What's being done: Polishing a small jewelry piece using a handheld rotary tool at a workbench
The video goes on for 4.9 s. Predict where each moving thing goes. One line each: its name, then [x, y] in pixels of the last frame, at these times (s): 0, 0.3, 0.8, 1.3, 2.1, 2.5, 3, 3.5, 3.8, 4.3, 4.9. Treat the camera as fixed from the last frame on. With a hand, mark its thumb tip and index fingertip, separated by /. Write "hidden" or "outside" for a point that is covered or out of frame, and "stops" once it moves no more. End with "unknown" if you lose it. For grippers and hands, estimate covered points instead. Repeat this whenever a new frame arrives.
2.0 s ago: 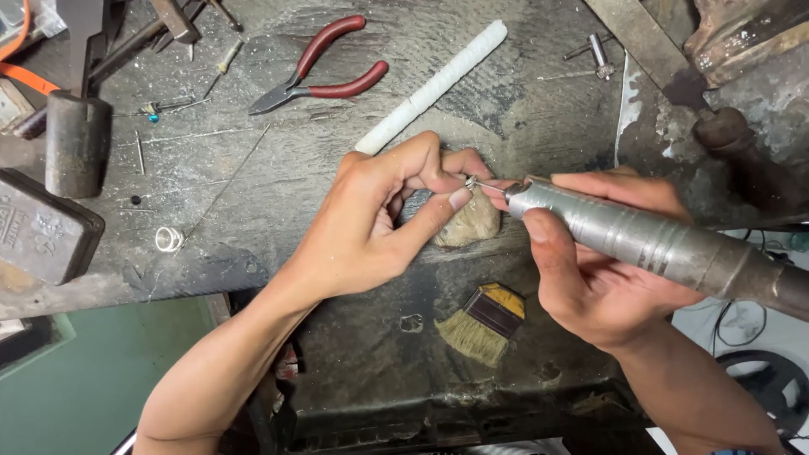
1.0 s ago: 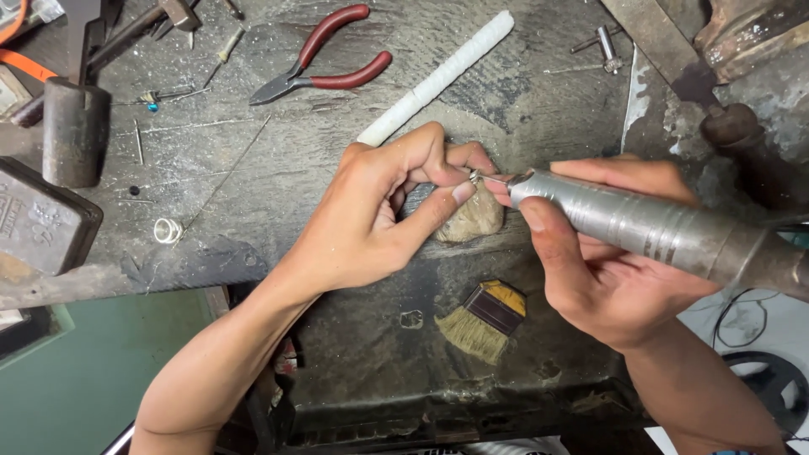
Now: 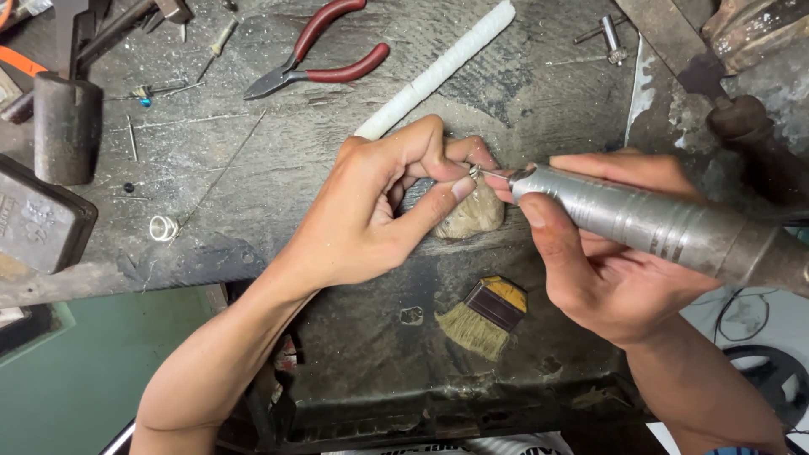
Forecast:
silver rotary tool handpiece: [657, 226] [656, 227] [664, 83] [671, 134] [642, 239] [644, 221] [644, 224] [646, 226] [655, 217] [640, 208] [640, 214]
right hand: [527, 193]/[568, 163] [536, 197]/[579, 162] [562, 68]/[585, 44] [588, 112]/[606, 85] [538, 206]/[597, 174] [525, 186]/[569, 166] [525, 186]/[571, 166] [523, 190]/[571, 157] [544, 187]/[584, 162] [535, 183]/[572, 160] [525, 185]/[564, 163]

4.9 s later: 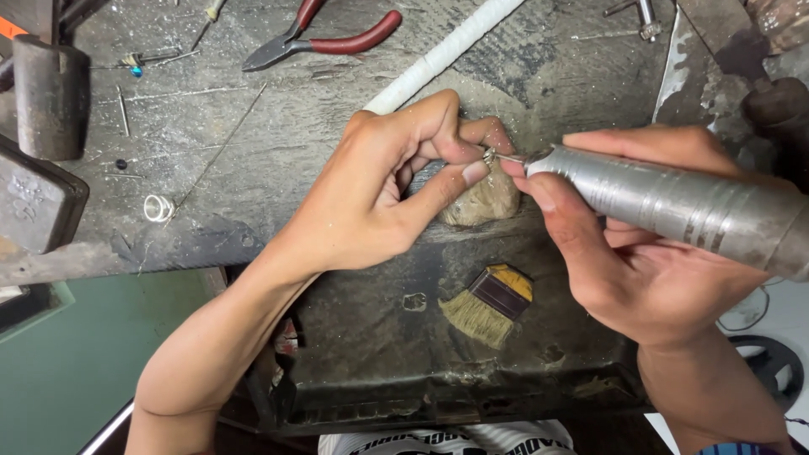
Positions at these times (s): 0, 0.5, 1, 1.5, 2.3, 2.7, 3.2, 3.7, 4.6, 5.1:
silver rotary tool handpiece: [670, 203] [669, 204] [703, 139] [686, 50] [732, 116] [685, 225] [675, 229] [675, 230] [681, 220] [687, 208]
left hand: [481, 166]/[445, 175] [480, 166]/[441, 172] [476, 162]/[452, 166] [477, 153]/[477, 133] [473, 154]/[474, 131] [467, 127]/[497, 129] [474, 129]/[508, 130] [478, 133]/[505, 134] [478, 138]/[508, 132] [478, 142]/[508, 128]
right hand: [544, 170]/[588, 146] [541, 165]/[580, 145] [607, 124]/[656, 78] [579, 23]/outside [649, 126]/[706, 57] [594, 209]/[622, 166] [593, 213]/[629, 170] [600, 215]/[630, 170] [597, 204]/[625, 163] [615, 200]/[637, 157]

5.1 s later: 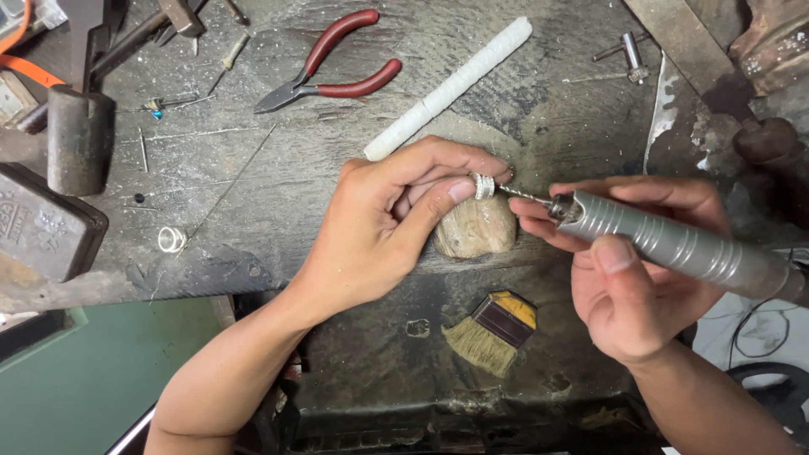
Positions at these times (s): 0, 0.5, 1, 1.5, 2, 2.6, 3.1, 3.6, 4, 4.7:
silver rotary tool handpiece: [675, 246] [684, 230] [681, 230] [685, 236] [683, 269] [671, 264] [668, 274] [672, 277] [680, 275] [686, 239]
left hand: [470, 183]/[499, 169] [484, 209]/[497, 166] [479, 206]/[493, 170] [479, 206]/[488, 176] [480, 212]/[482, 169] [477, 201]/[440, 214] [472, 196]/[448, 216] [473, 199]/[456, 218] [475, 199]/[437, 211] [492, 217]/[469, 189]
right hand: [605, 237]/[626, 194] [626, 228]/[639, 186] [623, 229]/[636, 185] [619, 228]/[636, 188] [602, 255]/[651, 213] [591, 247]/[640, 202] [556, 237]/[606, 199] [556, 232]/[608, 198] [581, 250]/[625, 198] [619, 217]/[651, 181]

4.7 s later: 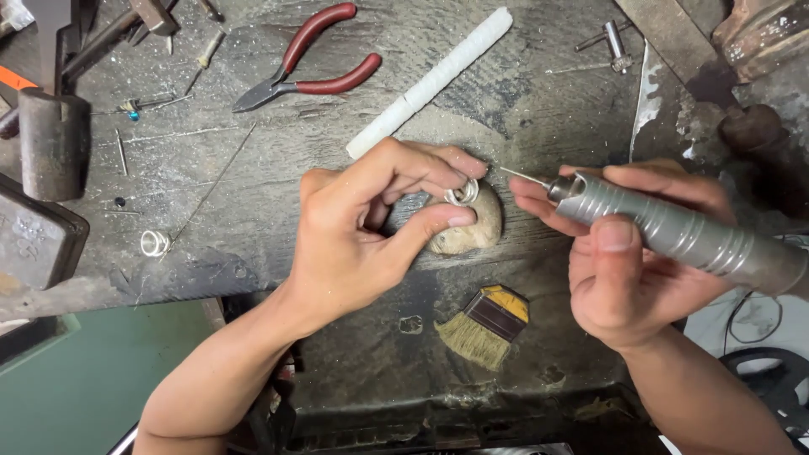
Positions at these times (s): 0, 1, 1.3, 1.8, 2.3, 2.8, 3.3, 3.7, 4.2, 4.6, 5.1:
silver rotary tool handpiece: [670, 231] [667, 242] [662, 248] [661, 247] [657, 253] stops
left hand: [476, 213]/[452, 185] [458, 191]/[462, 170] [461, 199]/[466, 191] [455, 194]/[468, 187] [461, 198]/[462, 192] [460, 200]/[462, 194] [466, 205]/[468, 183] [466, 202]/[470, 191] [463, 202]/[457, 192] [460, 200]/[448, 203] [458, 198]/[417, 209]
right hand: [604, 210]/[635, 173] [583, 224]/[610, 179] [571, 229]/[605, 183] [577, 232]/[609, 188] [573, 232]/[609, 193] [579, 227]/[612, 196] [579, 234]/[617, 198] [575, 238]/[623, 197] [581, 237]/[622, 197] [578, 238]/[619, 200] [575, 234]/[613, 196]

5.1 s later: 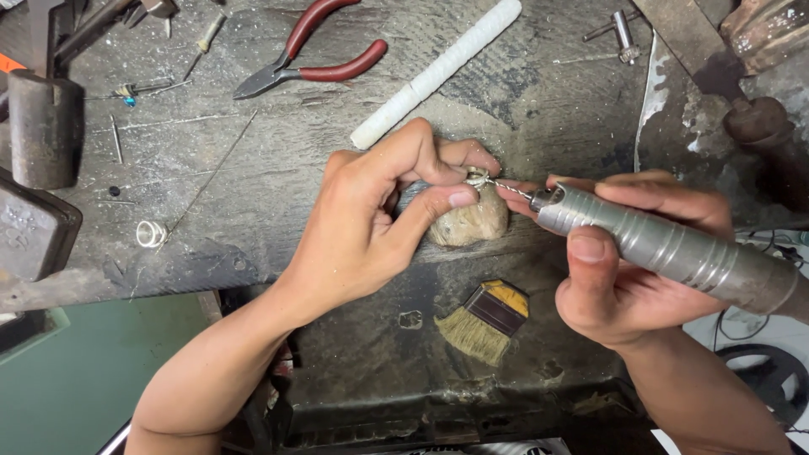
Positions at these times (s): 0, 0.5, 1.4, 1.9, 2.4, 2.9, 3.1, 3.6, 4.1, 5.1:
silver rotary tool handpiece: [667, 248] [665, 245] [674, 254] [674, 252] [674, 251] [673, 251] [672, 251] [673, 253] [690, 256] [668, 265]
small silver ring: [478, 177] [477, 180] [480, 182] [482, 182] [482, 184] [481, 184] [482, 184] [483, 184] [486, 175] [461, 153]
left hand: [467, 186]/[426, 197] [468, 185]/[419, 198] [471, 186]/[421, 202] [465, 184]/[439, 208] [470, 185]/[440, 209] [469, 186]/[440, 207] [474, 186]/[440, 207] [474, 185]/[429, 200] [473, 180]/[439, 187] [468, 185]/[468, 133]
right hand: [584, 225]/[621, 186] [581, 222]/[630, 191] [561, 215]/[608, 186] [555, 213]/[607, 184] [557, 215]/[602, 178] [547, 218]/[597, 174] [546, 215]/[597, 172] [546, 223]/[589, 181] [584, 226]/[633, 182] [563, 250]/[577, 196]

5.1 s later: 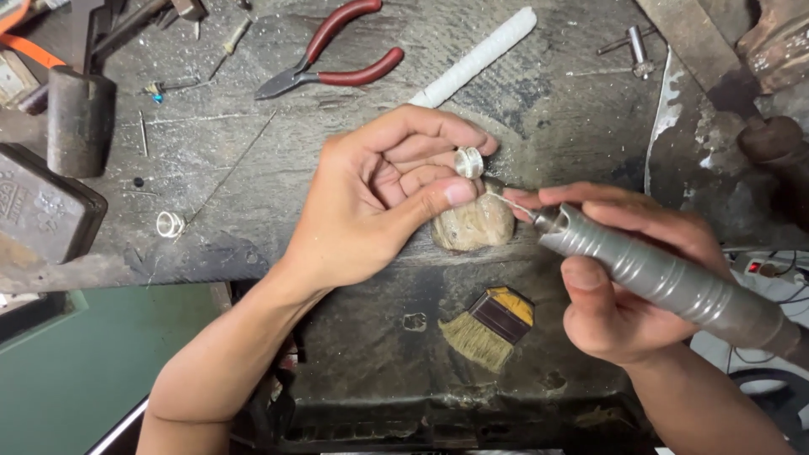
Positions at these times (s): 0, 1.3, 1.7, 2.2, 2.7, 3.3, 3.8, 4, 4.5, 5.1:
silver rotary tool handpiece: [670, 282] [656, 271] [653, 272] [674, 261] [675, 258] [675, 251] [670, 265] [672, 258] [669, 263] [674, 259]
small silver ring: [469, 162] [472, 168] [472, 168] [469, 167] [486, 185] [490, 184] stops
left hand: [475, 193]/[477, 142] [474, 190]/[484, 151] [472, 190]/[485, 151] [461, 182]/[475, 148] [477, 192]/[483, 180] [479, 194]/[478, 186] [477, 191]/[461, 199] [480, 189]/[453, 203] [481, 191]/[436, 207] [482, 189]/[447, 197]
right hand: [566, 261]/[583, 209] [562, 251]/[591, 205] [564, 250]/[588, 204] [586, 231]/[634, 190] [596, 237]/[632, 209] [601, 229]/[646, 200] [564, 225]/[606, 199] [566, 219]/[616, 192] [550, 226]/[611, 186] [564, 224]/[604, 182]

